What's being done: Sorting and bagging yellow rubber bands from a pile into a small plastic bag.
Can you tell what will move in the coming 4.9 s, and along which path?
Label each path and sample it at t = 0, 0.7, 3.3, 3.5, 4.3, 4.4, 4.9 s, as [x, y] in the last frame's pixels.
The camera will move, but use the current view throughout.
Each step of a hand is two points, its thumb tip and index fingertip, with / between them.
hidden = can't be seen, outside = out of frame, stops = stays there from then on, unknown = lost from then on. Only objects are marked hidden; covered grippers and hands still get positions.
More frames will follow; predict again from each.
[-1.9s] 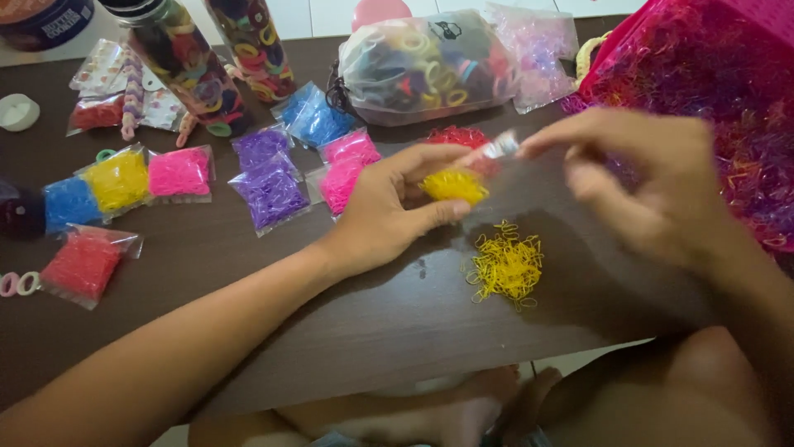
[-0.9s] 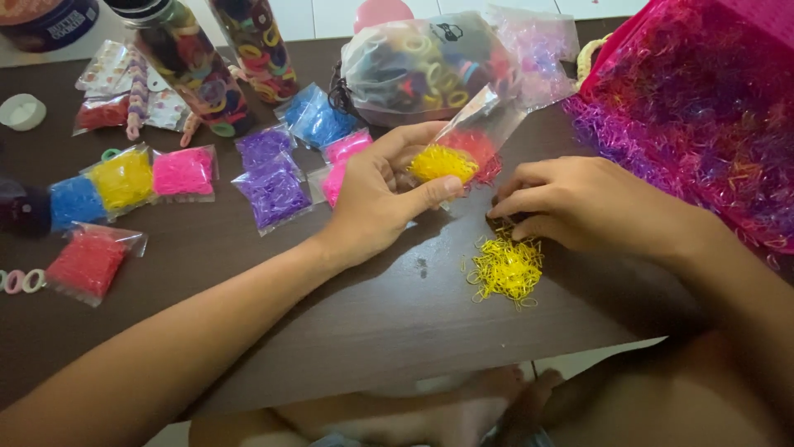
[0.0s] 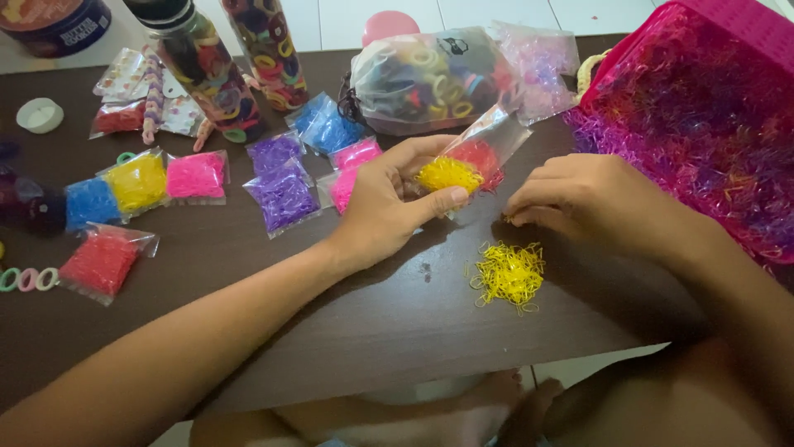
small clear plastic bag of yellow rubber bands: [465, 161] [476, 188] [483, 185] [488, 187] [480, 207] stops
pinch of yellow rubber bands: [504, 220] [535, 176] hidden hidden hidden hidden hidden
left hand: [463, 201]/[460, 138] [465, 222]/[479, 161] [480, 226]/[482, 162] [473, 226]/[483, 163] [468, 242]/[486, 184] stops
right hand: [525, 224]/[512, 215] [552, 180]/[538, 168] unknown

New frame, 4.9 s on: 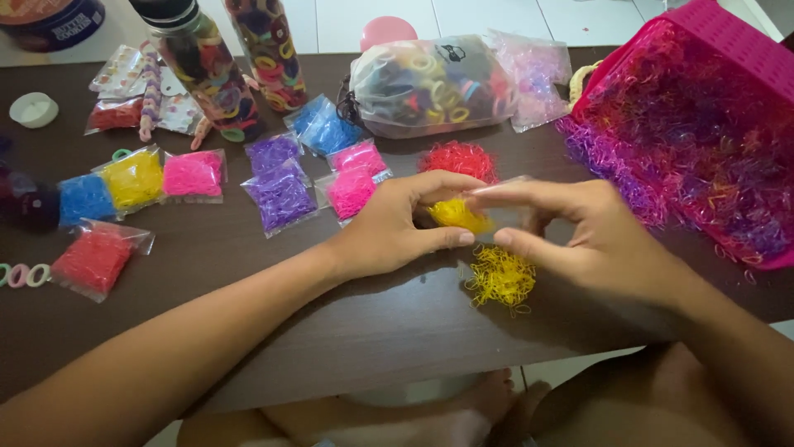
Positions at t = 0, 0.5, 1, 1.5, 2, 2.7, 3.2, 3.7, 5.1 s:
small clear plastic bag of yellow rubber bands: [476, 211] [453, 156] [458, 163] [478, 193] [478, 210] [479, 213] [476, 216] [474, 217] [469, 177]
pinch of yellow rubber bands: hidden [525, 250] [522, 252] [562, 185] [520, 188] hidden hidden hidden hidden
left hand: [464, 243]/[480, 187] [450, 198]/[451, 139] [453, 202]/[452, 143] [459, 230]/[471, 174] [462, 243]/[478, 187] [462, 247]/[481, 191] [464, 252]/[481, 193] [465, 253]/[482, 194] [460, 219]/[466, 156]
right hand: [506, 244]/[474, 202] [579, 171]/[563, 142] [540, 255]/[531, 250] [567, 196]/[565, 189] [527, 203]/[522, 190] [528, 246]/[488, 210] [520, 266]/[476, 224] [520, 260]/[492, 232] [537, 265]/[514, 249]

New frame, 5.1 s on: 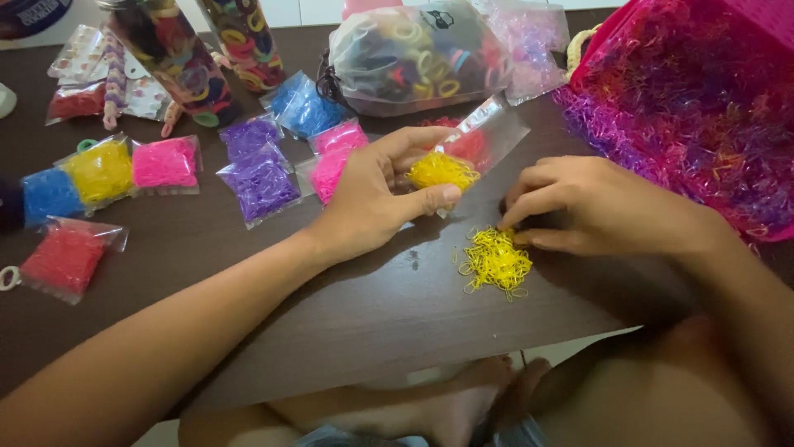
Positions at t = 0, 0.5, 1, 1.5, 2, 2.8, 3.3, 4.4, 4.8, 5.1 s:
small clear plastic bag of yellow rubber bands: [460, 156] [463, 160] [465, 162] [469, 180] [468, 197] [469, 200] [465, 197] [465, 201] [467, 200] [448, 153]
pinch of yellow rubber bands: [507, 232] [515, 218] [511, 213] [532, 148] hidden hidden hidden hidden hidden hidden
left hand: [451, 202]/[456, 134] [453, 204]/[458, 138] [454, 206]/[460, 138] [458, 222]/[470, 157] [458, 230]/[477, 169] [459, 233]/[476, 173] [458, 232]/[477, 176] [457, 236]/[477, 173] [456, 233]/[476, 173] [447, 195]/[447, 130]
right hand: [533, 247]/[509, 232] [542, 223]/[528, 211] [538, 219]/[515, 206] [547, 159]/[536, 140] [524, 226]/[482, 186] [511, 217]/[492, 199] [502, 225]/[479, 197] [500, 240]/[484, 216] [500, 235]/[483, 215] [575, 176]/[544, 147]

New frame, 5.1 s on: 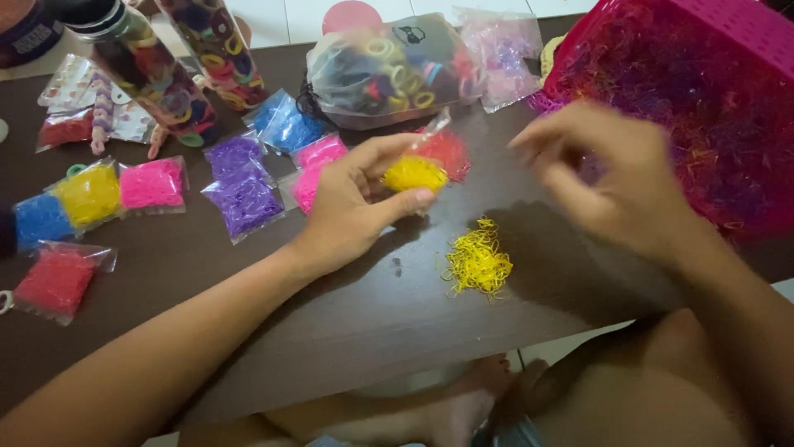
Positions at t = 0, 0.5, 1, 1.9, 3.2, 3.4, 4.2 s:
small clear plastic bag of yellow rubber bands: [424, 161] [431, 164] stops
pinch of yellow rubber bands: [485, 225] [487, 226] [493, 229] [500, 213] [501, 195] [500, 192] [495, 197]
right hand: [549, 178]/[517, 151] [499, 226]/[494, 216] [512, 232]/[502, 221] [521, 214]/[514, 203] [518, 196]/[506, 185] [518, 194]/[505, 183] [509, 207]/[516, 189]

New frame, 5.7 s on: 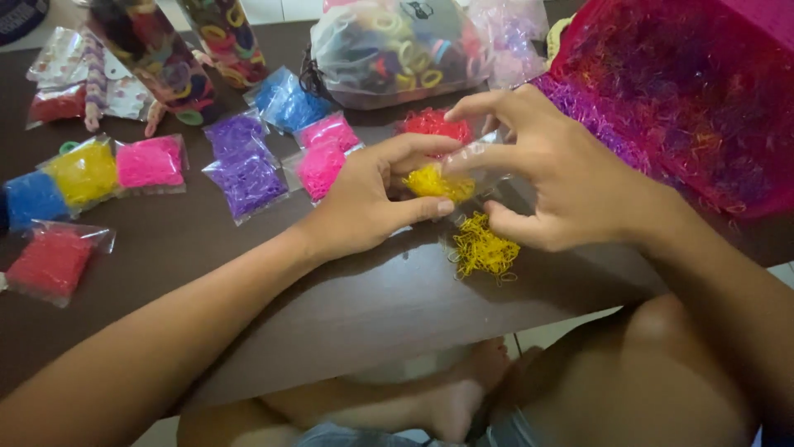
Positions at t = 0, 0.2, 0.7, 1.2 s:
small clear plastic bag of yellow rubber bands: [454, 175] [455, 177] [433, 138] [438, 142]
left hand: [446, 216]/[458, 146] [446, 216]/[459, 148] [432, 177]/[426, 111] [434, 186]/[430, 115]
right hand: [504, 206]/[452, 170] [509, 206]/[448, 170] [529, 178]/[495, 157] [513, 215]/[504, 209]

